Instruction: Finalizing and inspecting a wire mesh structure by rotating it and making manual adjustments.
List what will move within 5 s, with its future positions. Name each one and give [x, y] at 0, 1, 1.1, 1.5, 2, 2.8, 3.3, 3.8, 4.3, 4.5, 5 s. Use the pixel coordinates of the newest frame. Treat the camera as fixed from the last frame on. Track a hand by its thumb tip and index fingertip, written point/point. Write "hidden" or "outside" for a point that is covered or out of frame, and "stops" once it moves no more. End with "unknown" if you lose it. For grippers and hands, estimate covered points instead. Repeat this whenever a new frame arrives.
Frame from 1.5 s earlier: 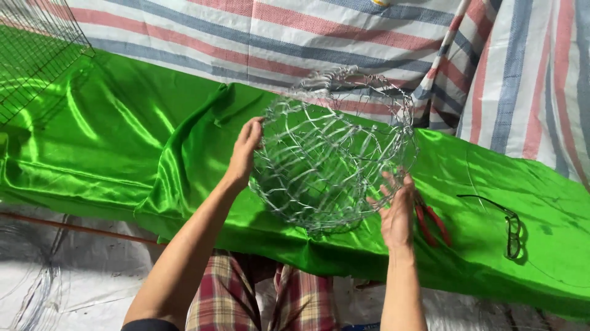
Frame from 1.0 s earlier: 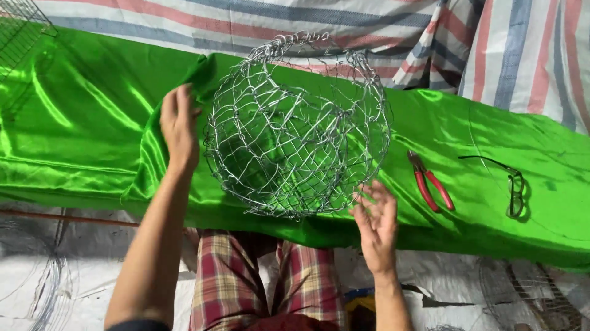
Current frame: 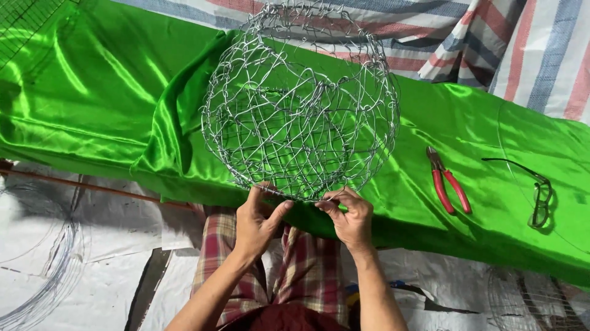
round wire mesh basket: [301, 106] [294, 104] [297, 100] [303, 98] [282, 97] [280, 99] [281, 99] [285, 107] [296, 107] [320, 104] [318, 99]
left hand: [294, 203]/[277, 186] [205, 121]/[184, 92] [199, 104]/[201, 78] [217, 110]/[219, 96] [287, 215]/[271, 209] [316, 198]/[301, 197] [316, 200]/[300, 197] [309, 209]/[300, 201] [187, 86]/[201, 74] [214, 48]/[238, 47] [279, 197]/[264, 179]
right hand: [315, 202]/[322, 200] [350, 190]/[354, 178] [344, 192]/[346, 178] [341, 183]/[352, 179] [325, 203]/[339, 195] [325, 193]/[335, 180] [318, 191]/[330, 184] [333, 199]/[342, 186] [396, 145]/[377, 126] [405, 181]/[397, 155] [330, 210]/[352, 191]

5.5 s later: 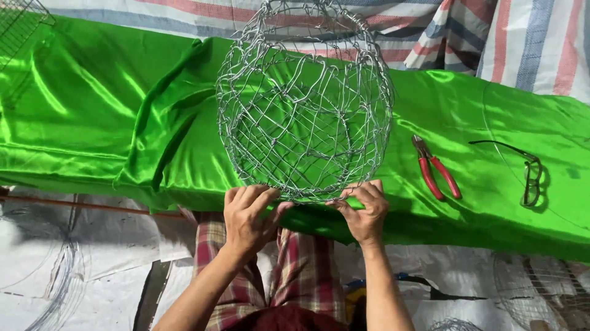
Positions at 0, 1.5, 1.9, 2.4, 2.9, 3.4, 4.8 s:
round wire mesh basket: [305, 103] [309, 96] [314, 96] [314, 93] [316, 95] [304, 90] [307, 88]
left hand: [290, 202]/[281, 193] [215, 67]/[232, 57] [231, 152]/[235, 121] [244, 148]/[241, 136] [223, 132]/[212, 109] [299, 193]/[281, 173] [206, 69]/[228, 67]
right hand: [327, 199]/[340, 197] [364, 169]/[377, 149] [370, 175]/[373, 158] [370, 173]/[368, 169] [364, 181]/[379, 166] [322, 191]/[337, 177] [333, 180]/[350, 167]

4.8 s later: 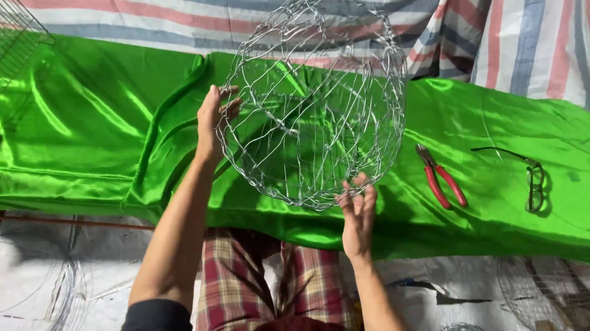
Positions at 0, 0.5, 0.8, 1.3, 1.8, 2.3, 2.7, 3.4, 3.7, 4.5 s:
round wire mesh basket: [313, 104] [308, 111] [304, 107] [309, 112] [309, 105] [305, 111] [306, 114] [307, 113] [303, 109] [308, 107]
left hand: [213, 88]/[232, 85] [298, 224]/[284, 207] [304, 208]/[290, 199] [311, 205]/[293, 203] [212, 120]/[218, 108] [226, 150]/[206, 144] [308, 211]/[282, 196] [305, 212]/[278, 206] [206, 159]/[197, 140] [310, 219]/[304, 200]
right hand: [342, 194]/[357, 179] [327, 214]/[348, 197] [318, 207]/[335, 196] [321, 204]/[338, 203] [402, 140]/[389, 125] [350, 212]/[373, 191] [337, 213]/[351, 194] [333, 204]/[352, 198] [411, 169]/[407, 153] [326, 216]/[346, 199]

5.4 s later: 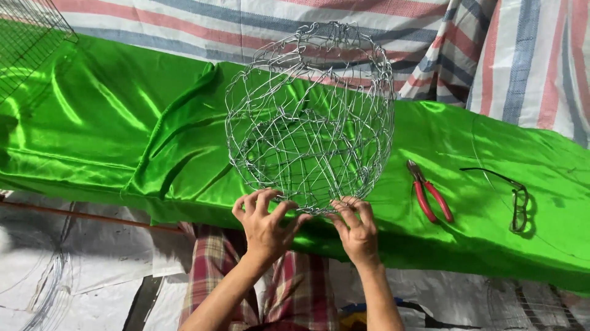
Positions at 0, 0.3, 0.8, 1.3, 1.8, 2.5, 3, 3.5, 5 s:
round wire mesh basket: [311, 120] [314, 123] [311, 133] [318, 114] [320, 119] [324, 114] [324, 123] [332, 125] [323, 120]
left hand: [307, 212]/[294, 206] [305, 212]/[295, 207] [217, 120]/[229, 112] [232, 137]/[223, 134] [292, 206]/[288, 196] [275, 197]/[267, 180] [219, 95]/[241, 89] [236, 166]/[244, 159] [309, 207]/[293, 188]
right hand: [326, 212]/[332, 206] [329, 207]/[334, 208] [405, 168]/[386, 146] [365, 199]/[384, 185] [327, 214]/[347, 207] [356, 211]/[373, 198] [398, 170]/[397, 155] [389, 182]/[391, 166] [323, 213]/[346, 199]

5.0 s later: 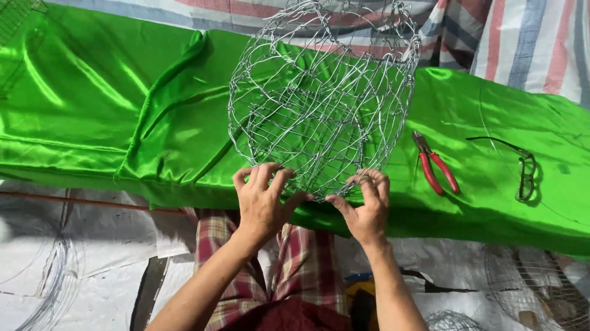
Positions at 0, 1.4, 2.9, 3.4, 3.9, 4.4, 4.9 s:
round wire mesh basket: [323, 99] [325, 98] [318, 107] [341, 88] [327, 90] [334, 91] [339, 90]
left hand: [311, 193]/[293, 174] [204, 69]/[237, 64] [223, 100]/[244, 102] [209, 124]/[198, 112] [301, 185]/[289, 158] [317, 175]/[296, 168] [321, 174]/[300, 168]
right hand: [325, 198]/[348, 182] [390, 154]/[385, 138] [394, 146]/[397, 128] [386, 174]/[395, 154] [344, 188]/[358, 170] [326, 183]/[348, 176] [332, 174]/[350, 178]

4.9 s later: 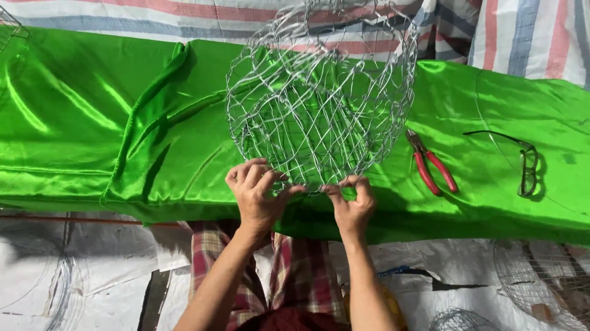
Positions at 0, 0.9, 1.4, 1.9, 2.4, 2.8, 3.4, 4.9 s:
round wire mesh basket: [321, 96] [318, 105] [313, 97] [317, 94] [321, 93] [322, 107] [327, 98] [381, 79]
green satin cloth: [269, 138] [269, 138] [269, 138] [269, 138] [269, 138] [269, 138] [269, 138] [249, 142]
left hand: [307, 184]/[285, 179] [226, 102]/[228, 93] [214, 89]/[211, 76] [304, 186]/[286, 175] [308, 185]/[289, 181] [225, 104]/[228, 91] [219, 62]/[239, 64] [126, 109]/[121, 113]
right hand: [321, 182]/[340, 185] [400, 137]/[392, 122] [356, 176]/[379, 155] [319, 189]/[340, 174] [321, 182]/[339, 179] [418, 128]/[394, 116] [382, 168]/[411, 149] [442, 141]/[441, 128]

